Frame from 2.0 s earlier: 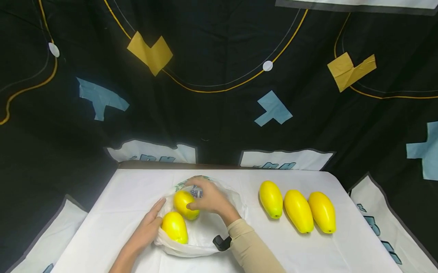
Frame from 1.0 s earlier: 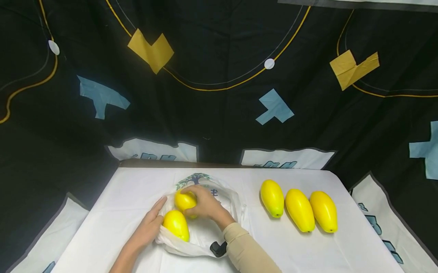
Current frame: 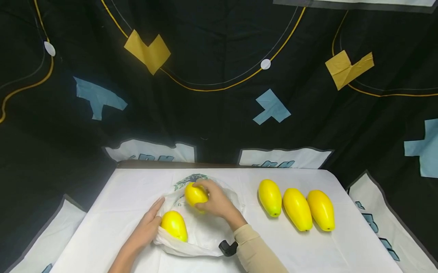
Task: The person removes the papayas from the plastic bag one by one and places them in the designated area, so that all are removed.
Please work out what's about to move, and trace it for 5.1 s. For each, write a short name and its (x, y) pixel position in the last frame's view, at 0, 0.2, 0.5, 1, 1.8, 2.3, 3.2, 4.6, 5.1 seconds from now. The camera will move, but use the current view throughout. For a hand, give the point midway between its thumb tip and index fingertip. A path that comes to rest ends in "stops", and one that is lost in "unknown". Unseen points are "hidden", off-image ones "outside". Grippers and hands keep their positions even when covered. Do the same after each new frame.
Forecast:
yellow papaya: (197, 197) (200, 195) (207, 190) (222, 186) (248, 187) (263, 194) (285, 216) (287, 238) (288, 238)
right hand: (190, 195) (194, 192) (200, 188) (214, 184) (240, 186) (254, 192) (275, 213) (277, 232) (277, 226)

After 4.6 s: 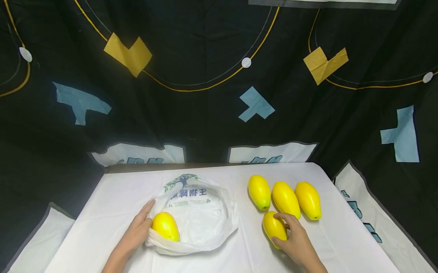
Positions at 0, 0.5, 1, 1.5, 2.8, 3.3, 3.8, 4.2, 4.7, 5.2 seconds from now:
right hand: (266, 226) (266, 219) (259, 209) (249, 206) (205, 199) (195, 198) (182, 200) (172, 207) (163, 215) (156, 224)

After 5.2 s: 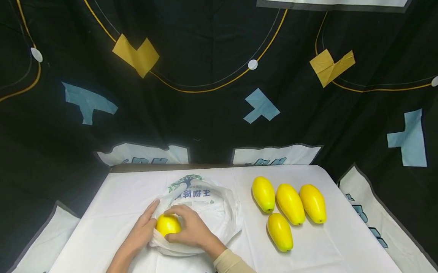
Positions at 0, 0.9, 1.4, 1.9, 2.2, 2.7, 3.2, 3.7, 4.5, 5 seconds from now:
yellow papaya: (169, 228) (173, 226) (188, 212) (202, 203) (212, 198) (233, 194) (255, 193) (278, 200) (304, 217) (306, 228)
right hand: (161, 224) (164, 223) (179, 208) (194, 199) (205, 194) (225, 189) (247, 189) (270, 195) (295, 209) (297, 218)

